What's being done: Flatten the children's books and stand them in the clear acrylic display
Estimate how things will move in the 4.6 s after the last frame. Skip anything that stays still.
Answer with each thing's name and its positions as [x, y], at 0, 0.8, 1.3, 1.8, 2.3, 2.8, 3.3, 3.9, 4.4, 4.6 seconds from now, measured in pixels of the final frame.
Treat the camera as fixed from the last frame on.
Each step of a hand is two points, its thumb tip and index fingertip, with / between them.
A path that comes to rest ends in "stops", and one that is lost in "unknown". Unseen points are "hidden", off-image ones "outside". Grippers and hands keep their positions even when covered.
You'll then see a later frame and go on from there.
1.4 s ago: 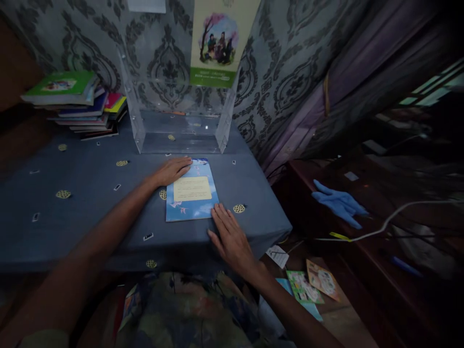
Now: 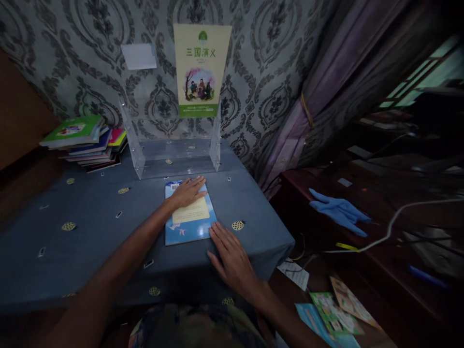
blue children's book: [191, 210] [188, 229] [186, 234] [187, 176] [189, 197] stops
left hand: [206, 192]/[206, 181] [205, 211]/[207, 198] [195, 199]/[207, 207] [158, 176]/[175, 177] [179, 191]/[174, 203] [166, 191]/[164, 197] [171, 184]/[174, 177] stops
right hand: [211, 251]/[208, 227] [219, 260]/[206, 249] [206, 243]/[198, 234] [207, 180]/[206, 184] [207, 194]/[211, 202] [208, 196]/[207, 200] [195, 190]/[190, 185] [199, 181]/[194, 176] stops

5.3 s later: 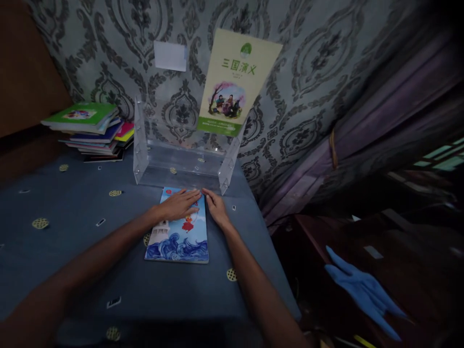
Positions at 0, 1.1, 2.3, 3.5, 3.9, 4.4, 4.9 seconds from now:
left hand: [197, 210]/[202, 199] [167, 179]/[177, 183] [177, 204]/[181, 196] [180, 202]/[183, 192] [178, 201]/[180, 191] [178, 201]/[180, 191] [175, 206]/[178, 195]
right hand: [205, 196]/[199, 188] [184, 203]/[181, 199] [183, 246]/[188, 225] [184, 245]/[189, 224] [189, 205]/[193, 193] [190, 231]/[192, 215] [189, 245]/[191, 225]

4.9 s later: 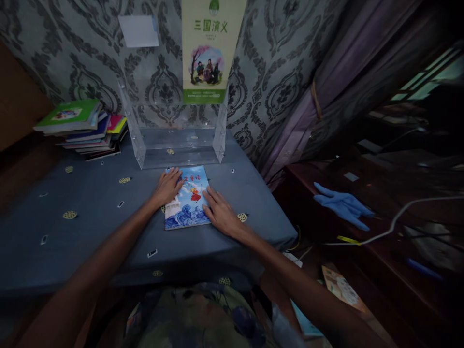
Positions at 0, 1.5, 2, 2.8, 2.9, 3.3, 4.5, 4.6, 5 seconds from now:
blue children's book: [188, 195] [188, 195] [188, 195] [183, 204] [182, 205] [183, 203] [183, 199] [183, 196] [186, 190]
left hand: [182, 181]/[182, 172] [262, 320]/[255, 326] [186, 224]/[181, 206] [178, 185]/[180, 177] [179, 181]/[181, 174] [177, 180]/[179, 174] [173, 180]/[177, 175] [172, 178]/[175, 173] [170, 175]/[173, 170]
right hand: [202, 206]/[200, 192] [208, 208]/[202, 197] [206, 218]/[202, 205] [203, 211]/[202, 198] [204, 197]/[203, 186] [200, 181]/[197, 173] [203, 180]/[198, 174] [201, 178]/[196, 171] [199, 173]/[192, 169]

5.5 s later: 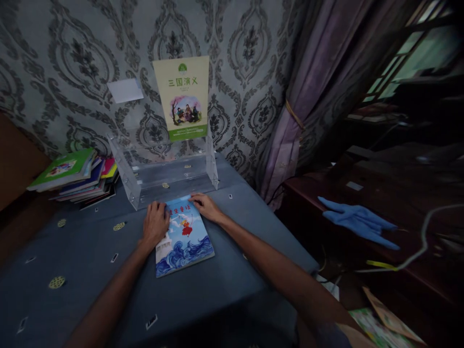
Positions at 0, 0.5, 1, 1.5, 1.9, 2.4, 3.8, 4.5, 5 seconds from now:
left hand: [166, 209]/[168, 207] [169, 210]/[173, 207] [187, 203]/[195, 197] [187, 204]/[194, 198] [188, 209]/[195, 204] [196, 249]/[213, 249] [170, 215]/[176, 211] [154, 205]/[163, 206] [155, 207]/[163, 208]
right hand: [194, 203]/[186, 201] [198, 200]/[190, 198] [199, 199]/[190, 192] [197, 199]/[190, 192] [198, 198]/[191, 193] [197, 198]/[190, 193] [159, 268]/[155, 250] [192, 251]/[183, 235] [189, 211]/[185, 204]

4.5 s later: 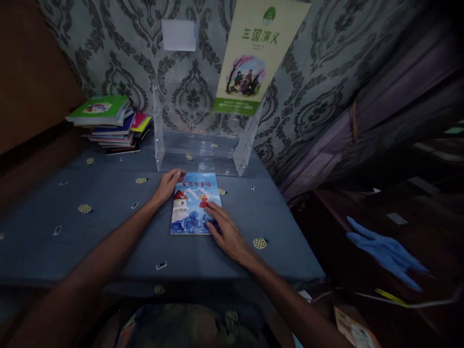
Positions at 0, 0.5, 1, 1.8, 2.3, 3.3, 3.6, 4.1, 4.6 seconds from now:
blue children's book: [198, 201] [198, 201] [198, 210] [198, 264] [199, 247] [204, 215] stops
left hand: [182, 171]/[186, 175] [180, 173]/[185, 177] [187, 193]/[187, 184] [177, 242]/[186, 224] [170, 242]/[181, 220] [185, 210]/[183, 196] [182, 196]/[184, 192] [187, 196]/[190, 188] [195, 195]/[194, 184]
right hand: [208, 223]/[202, 207] [209, 187]/[206, 180] [208, 192]/[207, 183] [227, 279]/[217, 261] [235, 256]/[224, 236] [220, 210]/[219, 198] [222, 206]/[222, 199] [205, 193]/[202, 184] [219, 189]/[214, 180]

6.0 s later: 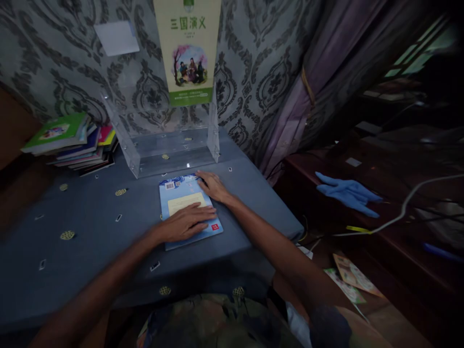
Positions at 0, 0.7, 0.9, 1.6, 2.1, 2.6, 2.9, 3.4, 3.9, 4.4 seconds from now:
left hand: [206, 224]/[217, 217] [172, 188]/[179, 184] [172, 188]/[180, 184] [175, 190]/[181, 184] [194, 183]/[201, 177] [200, 203]/[209, 195] [213, 236]/[228, 230] [190, 213]/[199, 201] [173, 211]/[177, 194] [183, 282]/[186, 238]
right hand: [198, 181]/[193, 174] [163, 248]/[157, 227] [162, 257]/[154, 236] [205, 239]/[197, 215] [205, 239]/[197, 215] [205, 238]/[204, 207] [209, 235]/[216, 202] [206, 238]/[210, 206] [206, 238]/[204, 208] [208, 250]/[205, 218]

